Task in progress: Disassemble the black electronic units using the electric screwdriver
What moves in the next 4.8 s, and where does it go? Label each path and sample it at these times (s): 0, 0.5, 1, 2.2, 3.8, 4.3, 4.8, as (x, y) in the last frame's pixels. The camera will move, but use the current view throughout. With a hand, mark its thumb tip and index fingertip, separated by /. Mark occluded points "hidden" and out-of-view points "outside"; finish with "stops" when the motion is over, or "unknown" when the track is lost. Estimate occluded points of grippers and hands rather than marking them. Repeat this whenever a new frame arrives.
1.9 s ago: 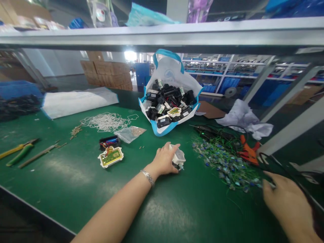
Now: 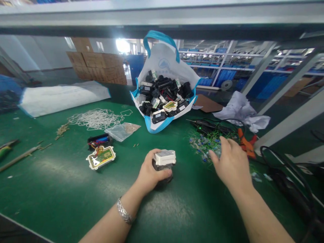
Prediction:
black electronic unit with white cover: (173, 166) (177, 159) (183, 159) (185, 159) hidden hidden (149, 149)
right hand: (211, 150)/(218, 138) (178, 163)/(186, 147) (192, 154)/(189, 151) (192, 153)/(191, 147) unknown

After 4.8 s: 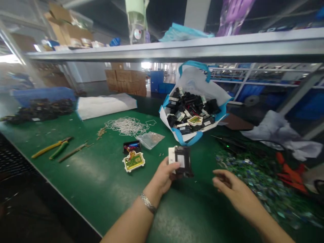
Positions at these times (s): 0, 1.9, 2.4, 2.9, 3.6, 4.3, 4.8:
black electric screwdriver: hidden outside outside outside (300, 182) (312, 193) (275, 200)
black electronic unit with white cover: (180, 162) (206, 197) (205, 201) (211, 201) (210, 201) (210, 201) (208, 197)
left hand: (180, 164)/(178, 157) (207, 208)/(203, 178) (209, 215)/(204, 187) (209, 218)/(208, 182) (206, 205)/(204, 190) (204, 198)/(207, 189) (206, 200)/(208, 189)
right hand: (214, 178)/(211, 174) outside outside outside (252, 178)/(262, 166) (270, 180)/(283, 170) (233, 191)/(245, 173)

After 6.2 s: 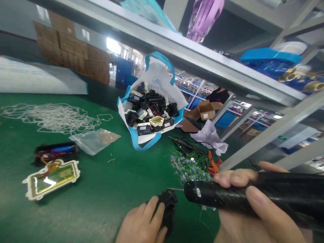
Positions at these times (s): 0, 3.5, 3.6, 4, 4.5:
black electric screwdriver: (261, 196) hidden hidden (252, 223) (252, 223)
black electronic unit with white cover: (165, 211) (160, 201) (157, 198) (157, 190) (157, 193)
left hand: (159, 223)/(163, 206) (159, 211)/(155, 188) (158, 205)/(152, 186) (157, 197)/(150, 181) (153, 187)/(151, 183)

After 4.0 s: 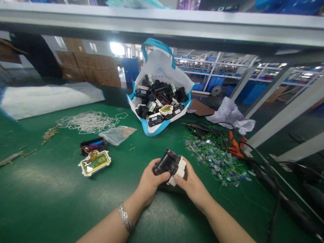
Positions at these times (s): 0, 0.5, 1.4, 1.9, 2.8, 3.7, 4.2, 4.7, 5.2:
black electronic unit with white cover: (171, 167) (172, 170) (169, 170) (165, 175) (163, 168) (155, 164) (158, 160) (157, 160) (162, 155)
thin white rubber gasket: hidden hidden hidden hidden (175, 173) (164, 170) (163, 170) (162, 167) (167, 172)
left hand: (170, 172)/(165, 161) (167, 165)/(166, 163) (157, 164)/(161, 164) (161, 166)/(163, 165) (154, 161)/(157, 159) (146, 154)/(145, 154) (150, 160)/(152, 151) (157, 165)/(161, 167) (161, 173)/(160, 177)
right hand: (175, 175)/(178, 157) (177, 181)/(180, 160) (185, 166)/(181, 159) (170, 163)/(165, 154) (178, 168)/(179, 169) (170, 186)/(170, 158) (167, 169)/(166, 155) (167, 162)/(168, 158) (180, 147)/(172, 154)

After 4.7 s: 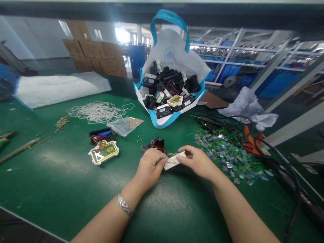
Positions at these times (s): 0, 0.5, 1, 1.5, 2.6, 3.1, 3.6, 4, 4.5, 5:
black electric screwdriver: (295, 189) (295, 189) (295, 189) (295, 189) hidden hidden (230, 151) (200, 141) (195, 143) (192, 144)
black electronic unit with white cover: (166, 154) (171, 148) (176, 143) (173, 150) (175, 163) (174, 175) stops
thin white rubber gasket: (171, 162) (176, 166) (164, 190) hidden hidden hidden hidden hidden hidden hidden
left hand: (166, 159)/(170, 161) (170, 168)/(168, 172) (164, 187)/(162, 193) (129, 120)/(123, 113) (176, 177)/(177, 171) (176, 203)/(177, 182) (175, 199)/(176, 170) (176, 200)/(176, 171) (177, 199)/(176, 171) (179, 200)/(176, 172)
right hand: (177, 156)/(178, 153) (190, 142)/(182, 148) (194, 141)/(186, 145) (187, 150)/(186, 154) unknown

